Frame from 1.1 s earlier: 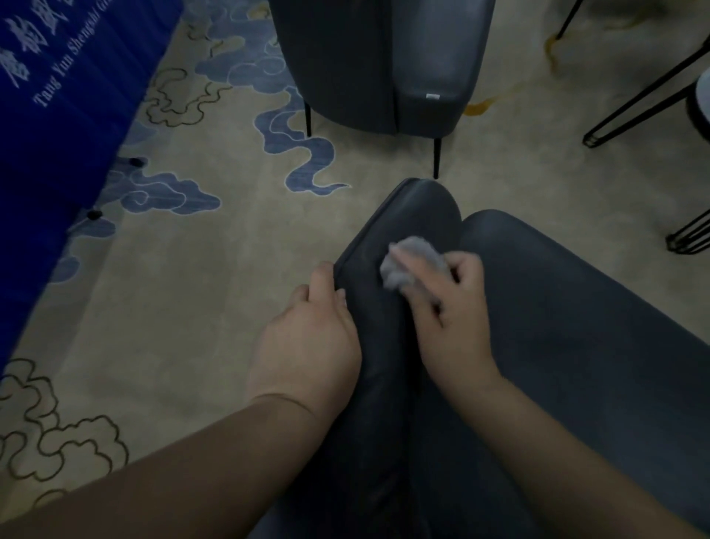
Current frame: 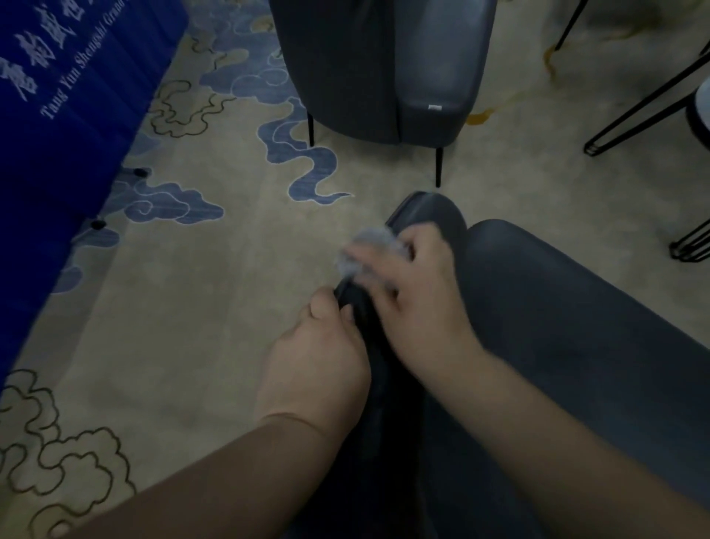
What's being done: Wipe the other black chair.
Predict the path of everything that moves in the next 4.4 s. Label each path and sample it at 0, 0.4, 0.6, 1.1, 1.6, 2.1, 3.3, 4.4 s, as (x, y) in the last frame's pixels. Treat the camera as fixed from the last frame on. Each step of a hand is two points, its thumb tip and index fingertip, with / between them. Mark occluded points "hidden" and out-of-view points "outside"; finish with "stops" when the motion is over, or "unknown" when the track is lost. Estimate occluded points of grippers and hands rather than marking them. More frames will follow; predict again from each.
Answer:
gray cleaning cloth: (373, 253) (431, 217) (406, 287) (412, 343) (457, 450) (513, 501) (271, 107) outside
left hand: (345, 302)/(335, 293) (347, 301)/(337, 290) (346, 300)/(335, 291) (345, 299)/(333, 294) (352, 302)/(338, 314) (239, 466)/(239, 388) (67, 126)/(106, 91) outside
right hand: (359, 267)/(350, 238) (419, 220)/(427, 185) (392, 298)/(392, 258) (396, 360)/(398, 320) (445, 457)/(447, 414) (501, 522)/(497, 441) (250, 91)/(277, 93) outside

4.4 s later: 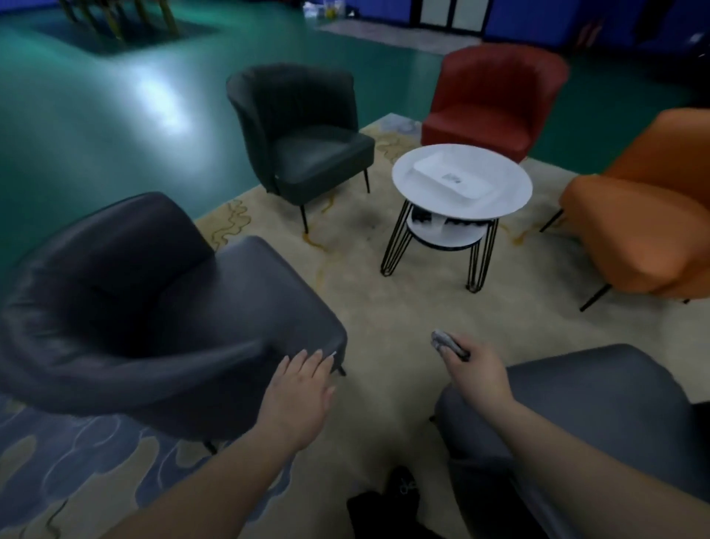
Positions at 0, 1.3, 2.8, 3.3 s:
gray cleaning cloth: (448, 343) (472, 164) (472, 154) (457, 174)
left hand: (334, 382)/(329, 352) (401, 173)/(401, 166) (439, 171)/(449, 159) (436, 181)/(447, 166)
right hand: (443, 347)/(437, 334) (469, 166)/(464, 159) (474, 156)/(471, 149) (454, 172)/(464, 172)

